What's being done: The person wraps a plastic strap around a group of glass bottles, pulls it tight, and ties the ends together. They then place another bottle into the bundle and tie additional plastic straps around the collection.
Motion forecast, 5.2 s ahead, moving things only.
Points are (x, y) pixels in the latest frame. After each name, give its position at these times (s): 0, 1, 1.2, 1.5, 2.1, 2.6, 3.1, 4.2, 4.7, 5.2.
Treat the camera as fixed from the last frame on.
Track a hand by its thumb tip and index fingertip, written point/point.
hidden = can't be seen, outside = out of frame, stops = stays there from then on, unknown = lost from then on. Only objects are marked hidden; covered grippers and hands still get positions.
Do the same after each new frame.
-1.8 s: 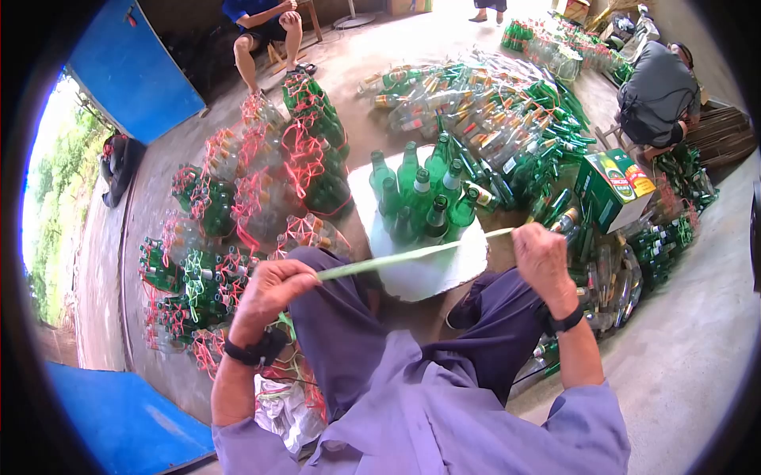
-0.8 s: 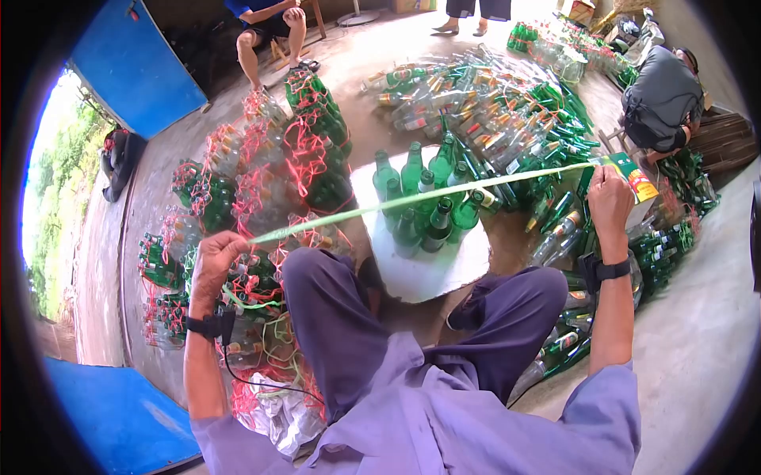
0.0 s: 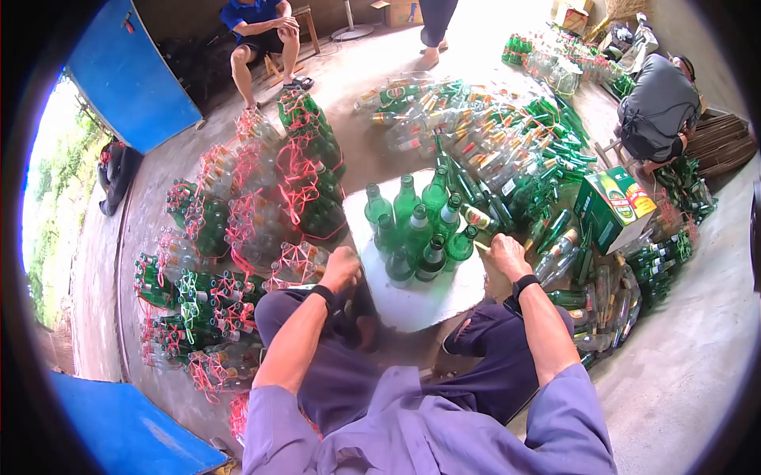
light green plastic strap: (476, 245) (383, 270) (382, 271) (380, 271) (385, 279) (400, 296) (410, 294) (397, 286) stops
left hand: (359, 265)/(357, 277) (382, 296)/(381, 296) (381, 293)/(380, 294) (377, 291)/(378, 292) (391, 301)/(390, 305) (404, 301)/(405, 303) (400, 302)/(397, 307) (367, 278)/(364, 276) (392, 293)/(392, 297) (394, 290)/(393, 288)
right hand: (491, 249)/(497, 249) (442, 314)/(444, 321) (433, 325)/(435, 332) (405, 325)/(407, 333) (389, 313)/(388, 321) (389, 314)/(387, 320) (390, 311)/(387, 310) (401, 295)/(404, 299) (402, 297)/(402, 300) (396, 297)/(398, 303)

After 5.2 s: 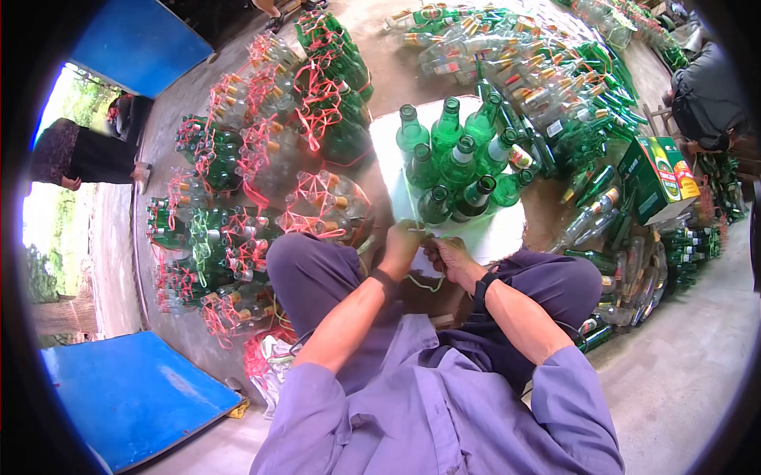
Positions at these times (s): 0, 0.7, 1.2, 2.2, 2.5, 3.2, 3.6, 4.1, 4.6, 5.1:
left hand: (424, 231)/(423, 228) (420, 234)/(414, 231) (422, 237)/(417, 230) (428, 245)/(434, 241) (415, 233)/(424, 237) (383, 211)/(394, 221) (376, 203)/(388, 218) (374, 188)/(381, 201) (371, 191)/(378, 196) (420, 234)/(422, 235)
right hand: (426, 240)/(428, 246) (427, 241)/(427, 244) (429, 245)/(426, 233) (427, 238)/(419, 228) (422, 244)/(417, 232) (425, 242)/(430, 247) (427, 242)/(432, 246) (442, 234)/(444, 239) stops

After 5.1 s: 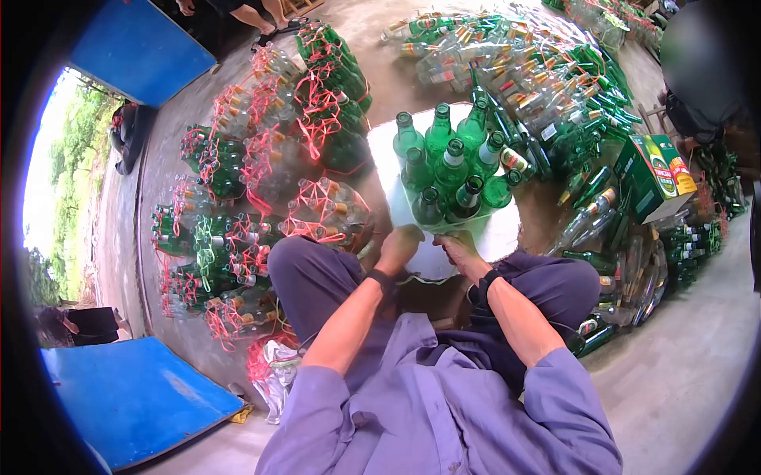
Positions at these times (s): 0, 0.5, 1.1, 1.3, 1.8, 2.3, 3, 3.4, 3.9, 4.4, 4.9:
left hand: (417, 237)/(419, 238) (412, 238)/(416, 241) (409, 235)/(412, 237) (404, 228)/(407, 230) (404, 223)/(402, 225) (401, 224)/(400, 227) (406, 238)/(405, 238) (409, 229)/(407, 222) (413, 224)/(409, 224) (415, 228)/(415, 231) (413, 228)/(415, 230)
right hand: (435, 236)/(436, 244) (427, 235)/(432, 242) (426, 236)/(430, 244) (424, 237)/(428, 243) (437, 231)/(441, 232) (442, 231)/(440, 230) (440, 232)/(442, 219) (439, 240)/(436, 234) stops

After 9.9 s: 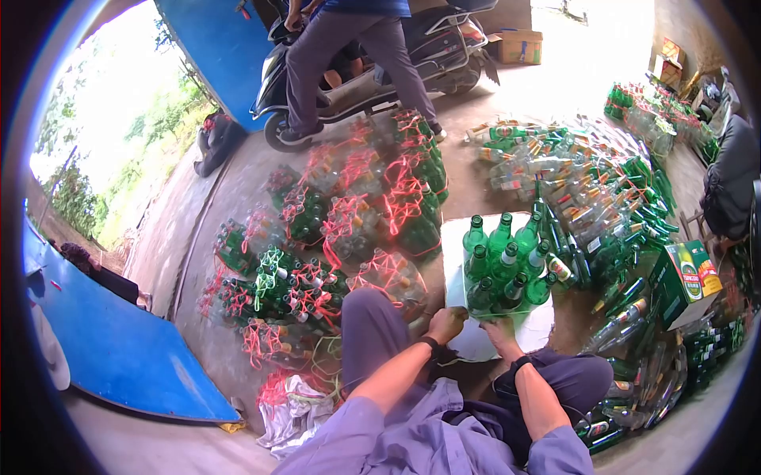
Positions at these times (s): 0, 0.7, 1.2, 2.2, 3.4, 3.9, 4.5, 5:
right hand: (482, 323)/(483, 320) (482, 323)/(482, 322) (481, 324)/(483, 323) (483, 324)/(484, 324) (483, 324)/(485, 321) (471, 331)/(469, 335) (466, 340)/(468, 340) (464, 329)/(464, 330)

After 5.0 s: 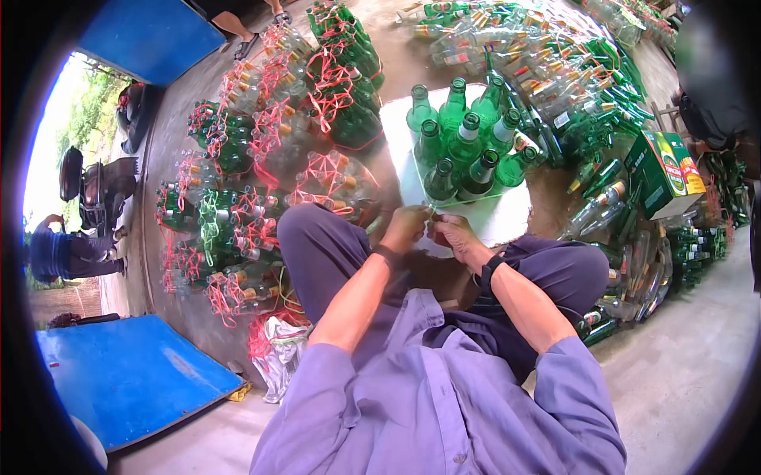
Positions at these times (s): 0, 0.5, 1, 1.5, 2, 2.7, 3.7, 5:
left hand: (430, 211)/(433, 216) (430, 214)/(431, 216) (431, 221)/(430, 218) (430, 221)/(434, 224) (432, 218)/(432, 218) (429, 215)/(430, 218) (428, 217)/(433, 220) (419, 210)/(415, 216)
right hand: (429, 225)/(429, 227) (430, 221)/(437, 230) (431, 219)/(437, 230) (432, 225)/(434, 229) (442, 210)/(440, 216) (440, 214)/(439, 213) (436, 217)/(435, 213) (433, 211)/(437, 213)

